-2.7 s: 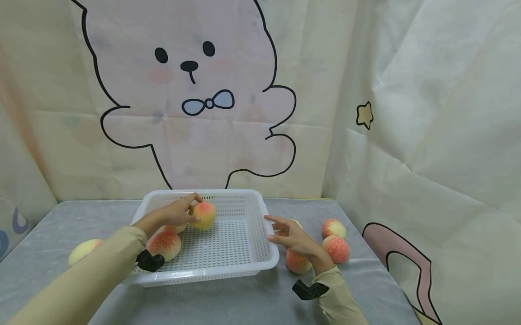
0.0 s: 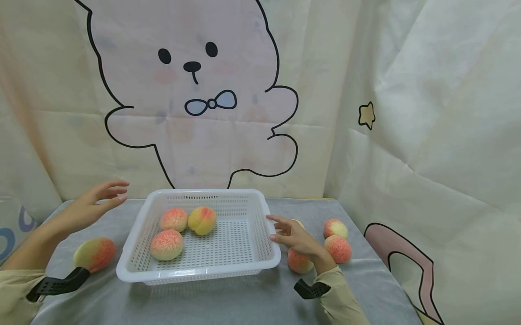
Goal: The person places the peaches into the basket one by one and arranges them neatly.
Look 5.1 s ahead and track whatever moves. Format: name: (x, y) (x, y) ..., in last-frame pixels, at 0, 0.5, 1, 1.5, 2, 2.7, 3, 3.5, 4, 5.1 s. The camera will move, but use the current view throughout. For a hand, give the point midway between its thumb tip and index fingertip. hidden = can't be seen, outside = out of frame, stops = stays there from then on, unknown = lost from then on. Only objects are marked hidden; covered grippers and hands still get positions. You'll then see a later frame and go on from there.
cream and red peach: (95, 255) (95, 255) (95, 255) (95, 255) (95, 255) (96, 253) (95, 248) (93, 238) (90, 226) (129, 200)
left hand: (129, 192) (107, 200) (95, 211) (94, 228) (99, 242) (101, 247) (100, 243) (97, 234) (93, 222) (132, 197)

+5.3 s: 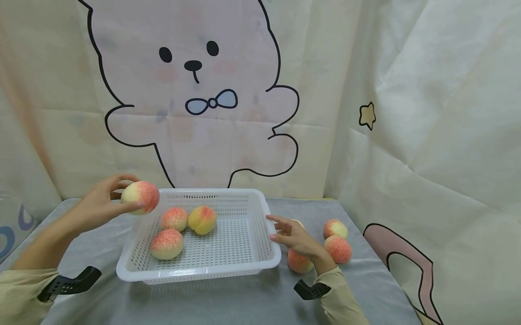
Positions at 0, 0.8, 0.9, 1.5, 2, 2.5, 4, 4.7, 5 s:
cream and red peach: (140, 198) (167, 205) (170, 207) (186, 221) (194, 234) (197, 244) stops
left hand: (144, 194) (171, 204) (174, 205) (192, 220) (200, 234) (203, 243) (204, 240) (195, 224) (187, 219)

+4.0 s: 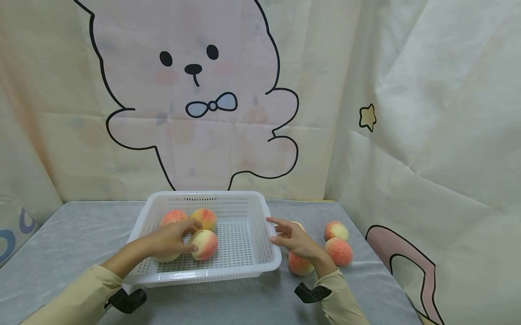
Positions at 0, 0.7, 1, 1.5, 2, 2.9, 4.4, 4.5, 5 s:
left hand: (204, 242) (195, 226) (187, 221) (165, 209) (141, 215) (142, 225) stops
right hand: (270, 230) (270, 230) (270, 230) (270, 230) (271, 230) (272, 229) (307, 256) (306, 255) (307, 251)

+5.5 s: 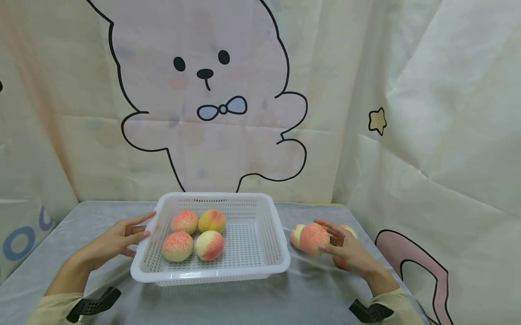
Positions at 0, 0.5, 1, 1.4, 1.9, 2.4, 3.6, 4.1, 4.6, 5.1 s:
speckled pink peach: (314, 239) (301, 222) (284, 210) (270, 203) (249, 202) (240, 209) (237, 222) (239, 224) (237, 222) (241, 224)
right hand: (320, 234) (307, 218) (289, 205) (274, 196) (252, 197) (241, 204) (237, 216) (238, 216) (237, 216) (239, 210)

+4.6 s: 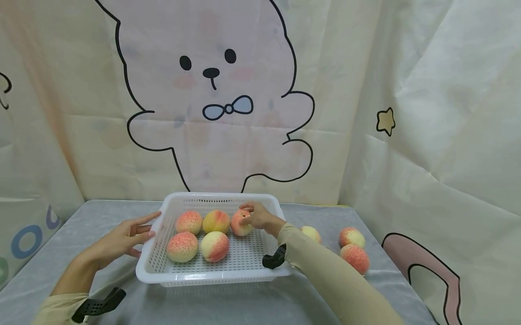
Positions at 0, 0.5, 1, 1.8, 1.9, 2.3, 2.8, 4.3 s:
speckled pink peach: (243, 223) (247, 225) (255, 225) stops
right hand: (242, 217) (244, 211) (252, 202) (270, 194) (274, 194) (294, 201) (313, 213) (311, 234)

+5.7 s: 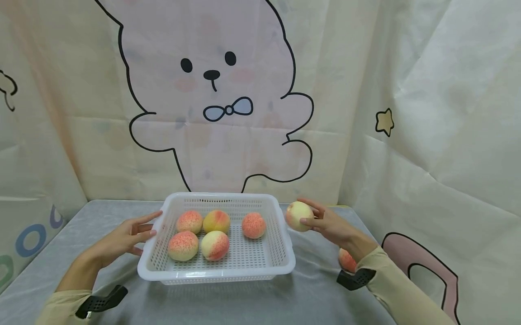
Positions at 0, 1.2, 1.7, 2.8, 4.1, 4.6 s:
pale yellow peach: (300, 216) (245, 245) (237, 256) stops
right hand: (302, 212) (243, 242) (235, 257) (234, 255) (256, 226) (281, 218)

